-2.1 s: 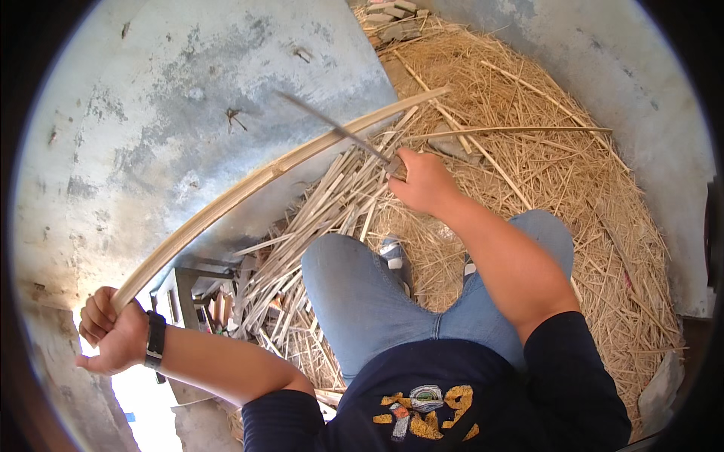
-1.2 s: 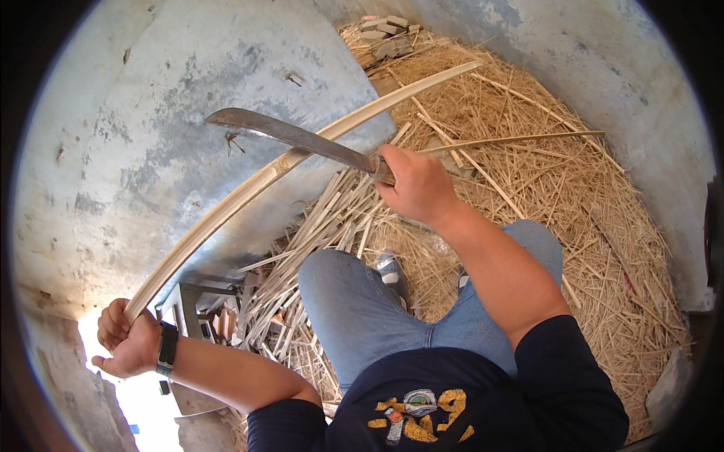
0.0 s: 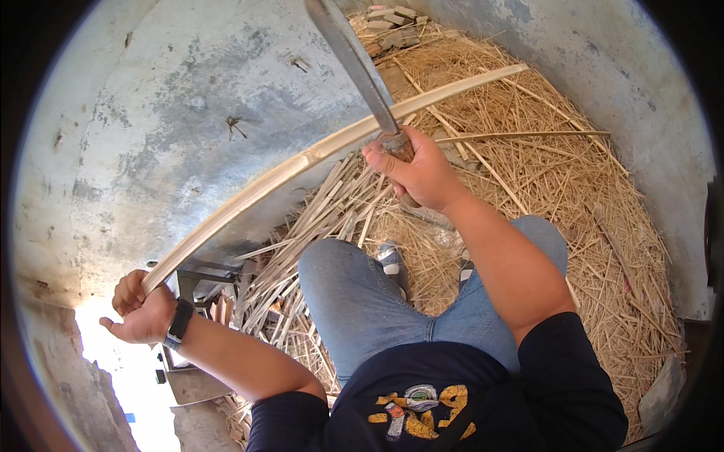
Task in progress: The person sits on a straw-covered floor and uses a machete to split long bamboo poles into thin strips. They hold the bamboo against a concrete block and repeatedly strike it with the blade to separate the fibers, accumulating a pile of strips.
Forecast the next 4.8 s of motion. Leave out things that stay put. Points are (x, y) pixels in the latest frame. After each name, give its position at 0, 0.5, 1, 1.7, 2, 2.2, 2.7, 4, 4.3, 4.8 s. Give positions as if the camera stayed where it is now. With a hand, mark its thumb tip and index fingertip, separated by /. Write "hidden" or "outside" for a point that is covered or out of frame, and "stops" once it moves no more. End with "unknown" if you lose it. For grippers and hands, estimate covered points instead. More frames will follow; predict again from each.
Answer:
machete with wooden handle: (371, 93) (411, 82) (399, 91) (320, 147) (313, 178) (334, 142) (360, 97) (308, 202) (392, 89) (341, 127)
long pale bamboo strip: (328, 147) (353, 138) (377, 146) (377, 147) (342, 152) (318, 170) (293, 178) (321, 178) (333, 177) (364, 153)
left hand: (99, 317)/(123, 314) (139, 274)/(161, 275) (199, 244)/(170, 262) (296, 289)/(278, 295) (250, 327)/(244, 328) (245, 346)/(240, 348) (233, 366)/(229, 369) (261, 327)/(255, 329) (257, 333)/(251, 338) (283, 319)/(267, 329)
right hand: (369, 157)/(374, 152) (389, 136)/(391, 130) (383, 140)/(387, 137) (341, 206)/(345, 195) (371, 194)/(378, 178) (393, 163)/(399, 149) (418, 131)/(429, 123) (373, 209)/(377, 193) (419, 143)/(428, 127) (380, 196)/(387, 186)

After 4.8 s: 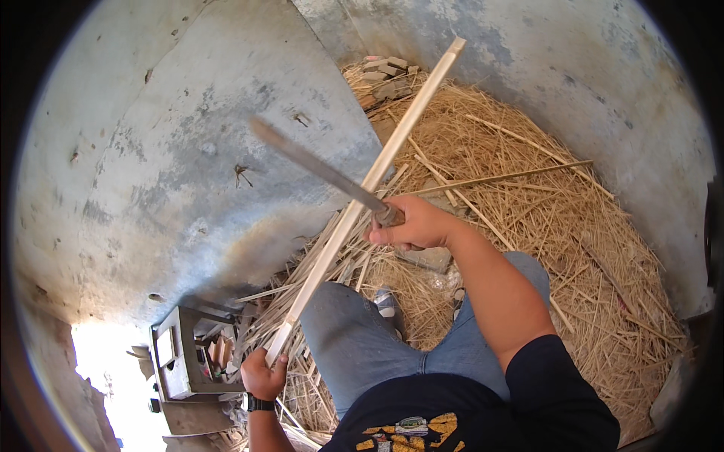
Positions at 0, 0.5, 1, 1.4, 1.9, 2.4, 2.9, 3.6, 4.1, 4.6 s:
machete with wooden handle: (339, 181) (395, 131) (356, 157) (317, 239) (304, 276) (302, 285) (296, 276) (346, 166) (323, 212) (366, 164)
long pale bamboo strip: (360, 203) (369, 202) (366, 213) (359, 213) (343, 212) (347, 206) (332, 210) (317, 219) (342, 231) (315, 239)
left hand: (284, 354)/(269, 363) (288, 349)/(271, 353) (286, 349)/(280, 354) (285, 354)/(276, 362) (296, 358)/(280, 367) (327, 327)/(306, 332) (325, 328)/(305, 332) (318, 330)/(298, 330) (314, 358)/(295, 359) (281, 385)/(264, 392)
right hand: (373, 242)/(379, 233) (395, 197)/(394, 198) (378, 214)/(386, 205) (370, 245)/(379, 227) (364, 265)/(369, 249) (368, 268)/(366, 256) (365, 262)/(363, 250) (393, 204)/(396, 196) (384, 218)/(389, 212) (403, 193)/(412, 184)

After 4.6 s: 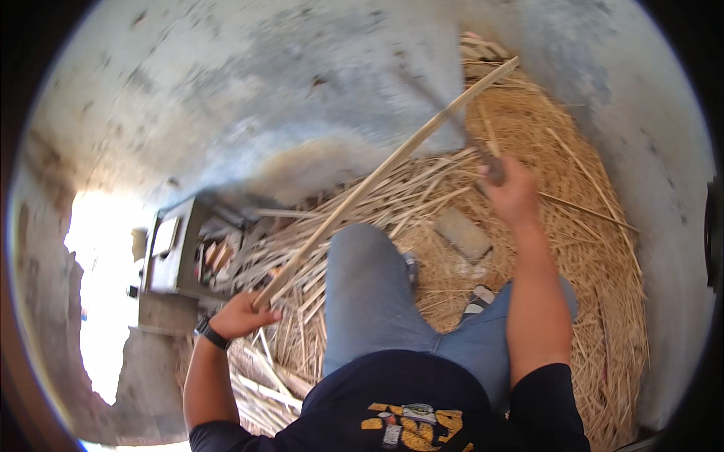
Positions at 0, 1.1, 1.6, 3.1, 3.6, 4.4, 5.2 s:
machete with wooden handle: (458, 127) (487, 117) (483, 97) (540, 141) (611, 167) (523, 191) (544, 221)
long pale bamboo strip: (376, 177) (214, 381) hidden hidden hidden hidden hidden
left hand: (281, 316)/(259, 318) (261, 407)/(267, 419) (308, 383)/(297, 386) (341, 277)/(334, 273) (315, 317)/(312, 309) (262, 344)/(254, 336) (275, 333)/(273, 334)
right hand: (483, 170)/(494, 166) (482, 165)/(496, 170) (479, 152)/(493, 154) (530, 165)/(540, 172) (588, 189)/(595, 198) (544, 212)/(548, 207) (552, 252)/(559, 247)

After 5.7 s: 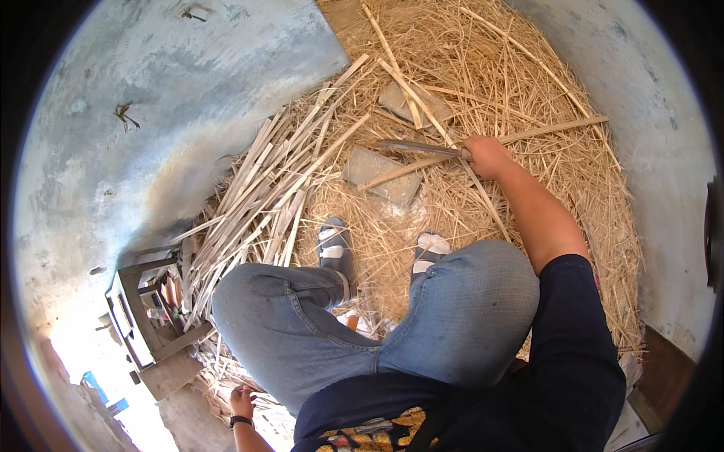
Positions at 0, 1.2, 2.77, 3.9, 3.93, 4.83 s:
machete with wooden handle: (432, 150) outside hidden (657, 88) (659, 90) (197, 53)
long bamboo strip with tan skin: (475, 150) (252, 37) (449, 9) (282, 44) (280, 45) (317, 54)
left hand: (246, 386)/(246, 385) (37, 233)/(34, 171) (218, 292)/(224, 267) (83, 311)/(92, 250) (89, 301)/(99, 253) (264, 68)/(287, 30)
right hand: (475, 159)/(469, 152) (379, 98)/(376, 59) unknown

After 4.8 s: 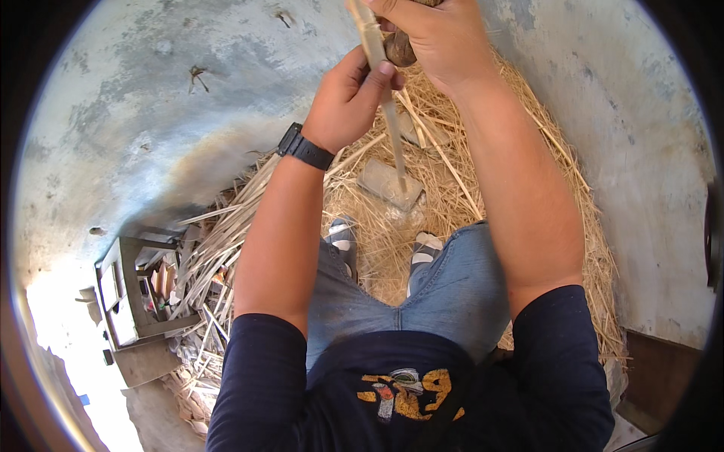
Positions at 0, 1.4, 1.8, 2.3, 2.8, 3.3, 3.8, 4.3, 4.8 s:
machete with wooden handle: (400, 47) (364, 138) (380, 146) (381, 126) (381, 185) (395, 208) (355, 165) (358, 167) (374, 182)
long bamboo strip with tan skin: (381, 73) (302, 122) (306, 117) (305, 120) (310, 122) (306, 120) (297, 119) (282, 126) (283, 124)
left hand: (389, 66)/(393, 53) (280, 76)/(300, 88) (287, 68)/(300, 89) (286, 70)/(304, 88) (290, 68)/(308, 87) (284, 68)/(304, 81) (266, 74)/(284, 81) (245, 86)/(263, 89) (247, 86)/(264, 90)
right hand: outside (360, 183)/(379, 173) (372, 183)/(388, 176) (367, 171)/(381, 163) (378, 211)/(388, 204) (388, 233)/(391, 230) (362, 203)/(373, 190) (360, 208)/(372, 196) (367, 215)/(377, 204)

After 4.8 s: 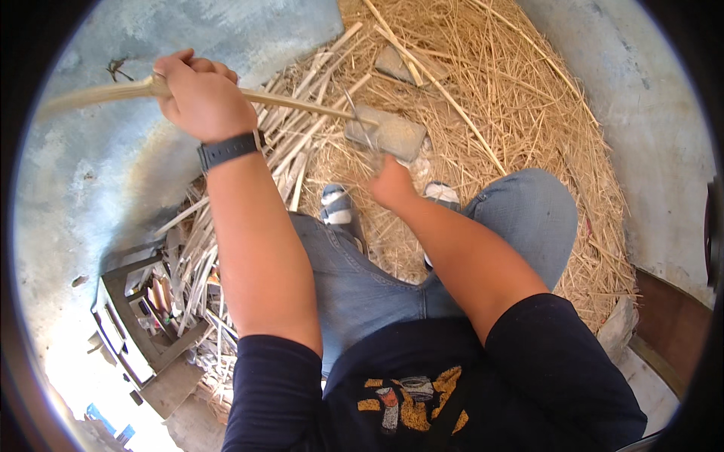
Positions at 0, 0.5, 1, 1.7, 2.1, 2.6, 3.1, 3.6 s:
machete with wooden handle: (366, 136) (352, 129) (348, 138) (373, 149) (351, 131) (372, 148) (369, 149) (364, 157)
long bamboo strip with tan skin: (232, 93) (242, 83) (233, 91) (229, 89) (221, 103) (227, 95) (222, 101) (211, 109)
left hand: (164, 58)/(193, 54) (176, 38)/(208, 34) (166, 52)/(195, 44) (169, 47)/(191, 40) (152, 67)/(176, 60) (165, 55)/(182, 51) (161, 73)/(172, 64) (144, 88)/(162, 78)
right hand: (365, 178)/(375, 161) (359, 168)/(368, 151) (353, 171)/(366, 156) (362, 179)/(375, 172) (349, 178)/(357, 163) (363, 179)/(373, 171) (358, 177)/(368, 165) (355, 181)/(364, 171)

